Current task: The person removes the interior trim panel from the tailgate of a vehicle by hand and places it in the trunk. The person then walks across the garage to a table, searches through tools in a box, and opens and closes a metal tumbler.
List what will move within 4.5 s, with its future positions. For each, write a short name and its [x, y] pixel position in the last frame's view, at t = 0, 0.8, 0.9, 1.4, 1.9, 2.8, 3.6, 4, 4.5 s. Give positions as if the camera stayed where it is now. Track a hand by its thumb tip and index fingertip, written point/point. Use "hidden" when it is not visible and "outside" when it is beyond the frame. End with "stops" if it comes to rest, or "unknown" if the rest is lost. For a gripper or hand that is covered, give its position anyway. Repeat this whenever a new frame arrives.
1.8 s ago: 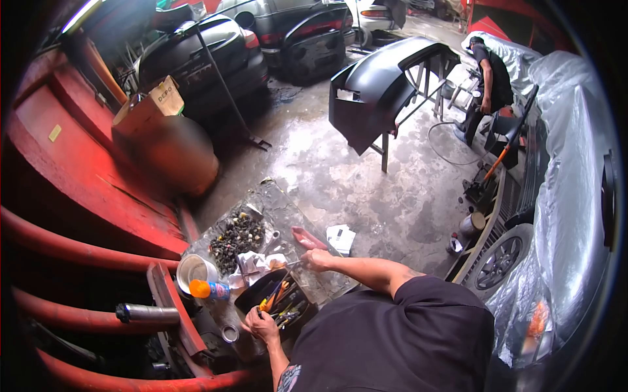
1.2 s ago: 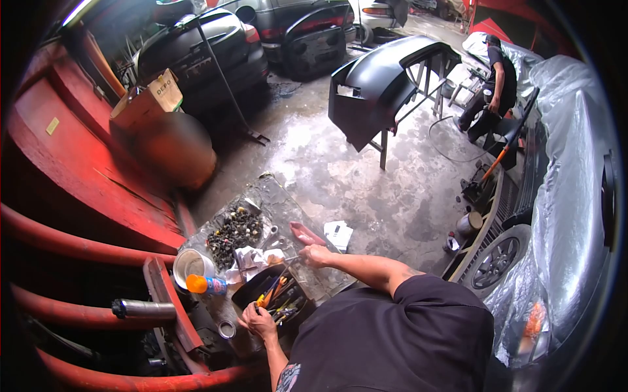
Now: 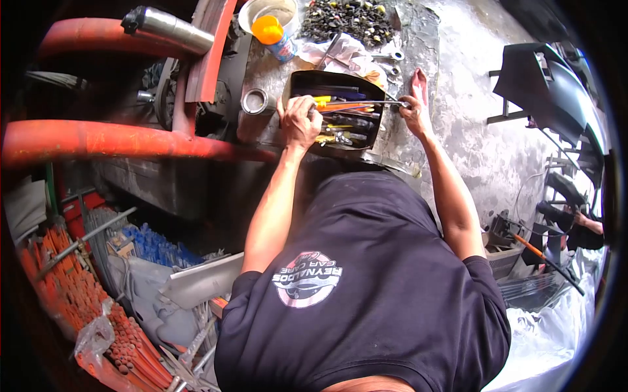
white rag: [343, 57] [343, 57] [343, 57] [348, 54] [358, 47] [345, 51] stops
long flat metal tool: [345, 66] [345, 66] [345, 66] [358, 57] [370, 25] [375, 54] hidden hidden hidden
small dark hand tool: [404, 104] [410, 90] [406, 82] hidden hidden hidden hidden hidden hidden
left hand: [316, 108]/[315, 102] [317, 106]/[315, 105] [317, 106]/[315, 107] [316, 103]/[316, 104] [318, 103]/[317, 103] [296, 126]/[291, 114] [299, 134]/[291, 119] [289, 150]/[277, 134] [291, 211]/[290, 207]
right hand: [402, 104]/[400, 97] [411, 94]/[404, 91] [403, 85]/[400, 79] [383, 72]/[386, 68] [388, 51]/[390, 53] [392, 104]/[396, 107] [378, 91]/[383, 86] [380, 91]/[384, 86] [380, 83]/[380, 80]

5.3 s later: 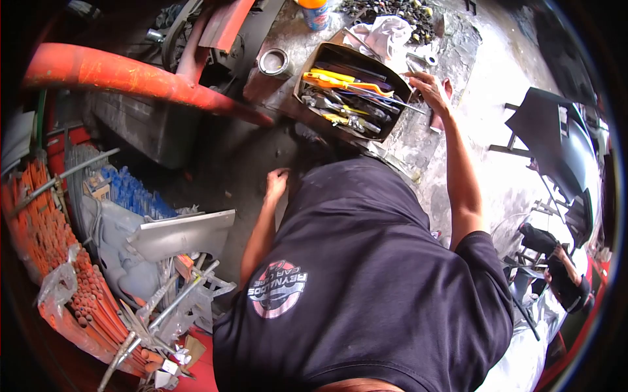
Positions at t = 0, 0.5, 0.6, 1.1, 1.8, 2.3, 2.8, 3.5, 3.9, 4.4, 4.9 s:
small dark hand tool: [408, 75] [407, 73] [410, 64] [414, 83] hidden hidden hidden hidden outside hidden hidden
left hand: [286, 169]/[288, 165] [287, 169]/[289, 165] [288, 169]/[290, 167] [289, 166]/[291, 162] [288, 168]/[290, 164] [287, 173]/[289, 168] [303, 203]/[299, 202] [271, 211]/[272, 208] [237, 149]/[237, 144] [239, 167]/[238, 161] [162, 147]/[158, 131]
right hand: [410, 77]/[404, 73] [409, 72]/[405, 70] [410, 70]/[405, 66] [410, 84]/[411, 77] [408, 77]/[407, 75] [403, 76]/[406, 81] [420, 62]/[415, 60] [205, 175]/[192, 168] outside outside [159, 15]/outside

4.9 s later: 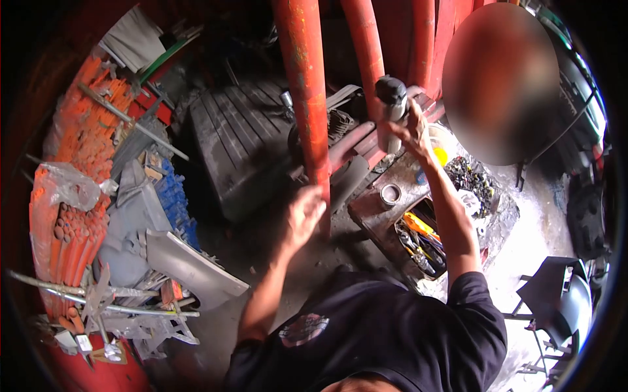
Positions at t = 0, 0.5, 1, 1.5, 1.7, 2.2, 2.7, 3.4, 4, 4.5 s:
steel tumbler: [391, 123] [365, 226] [349, 231] [339, 229] [335, 228] [330, 271] [335, 292] [310, 289] [307, 284] [313, 273]
black tumbler lid: [391, 90] [353, 217] [317, 237] [304, 242] [285, 229] [278, 282] [283, 298] [287, 294] [287, 290] [290, 290]
left hand: [325, 202]/[321, 189] [369, 218]/[363, 189] [309, 249]/[334, 226] [300, 255]/[315, 228] [293, 243]/[284, 212] [278, 270]/[279, 275] [281, 282]/[285, 289] [287, 278]/[285, 277] [289, 274]/[290, 275] [292, 273]/[292, 273]
right hand: [385, 123]/[399, 92] [351, 240]/[356, 199] [333, 247]/[330, 204] [320, 253]/[318, 215] [317, 256]/[314, 215] [290, 279]/[268, 235] [288, 289]/[257, 276] [203, 358]/outside unknown

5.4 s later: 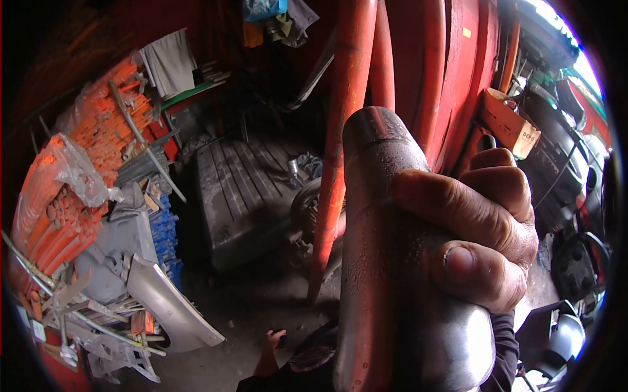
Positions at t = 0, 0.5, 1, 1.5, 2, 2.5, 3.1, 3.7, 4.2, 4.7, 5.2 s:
steel tumbler: [400, 255] [405, 262] [396, 284] [350, 264] [363, 274] [367, 269] [375, 265] [379, 260] [378, 264] [393, 220] [398, 182]
black tumbler lid: [281, 342] [280, 341] [276, 310] [292, 275] [344, 267] [359, 252] [378, 246] [383, 236] [381, 240] [396, 187] [404, 154]
small dark hand tool: [487, 143] [504, 151] [462, 178] hidden hidden hidden hidden hidden hidden hidden hidden
left hand: [285, 328]/[283, 328] [285, 327]/[283, 327] [282, 299]/[278, 297] [305, 292]/[288, 247] [341, 283]/[348, 236] [370, 265]/[355, 235] [380, 267]/[366, 216] [386, 254]/[359, 203] [384, 256]/[358, 199] [362, 249]/[336, 209] [291, 339]/[287, 335]
right hand: [395, 269]/[423, 245] [399, 279]/[429, 263] [387, 267]/[406, 245] [350, 298]/[349, 238] [356, 297]/[363, 247] [372, 286]/[384, 247] [382, 286]/[390, 243] [386, 276]/[387, 238] [385, 276]/[381, 241] [390, 221]/[401, 197] [391, 173]/[407, 162]

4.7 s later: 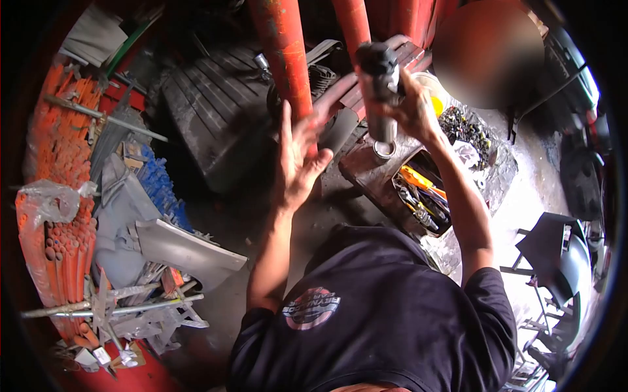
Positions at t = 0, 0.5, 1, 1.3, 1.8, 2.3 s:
steel tumbler: [381, 103] [380, 52] [383, 58] stops
black tumbler lid: [376, 59] [382, 18] stops
left hand: [336, 157]/[289, 106] [300, 251]/[296, 247] unknown
right hand: [375, 106]/[386, 71] [367, 43]/[387, 28] unknown

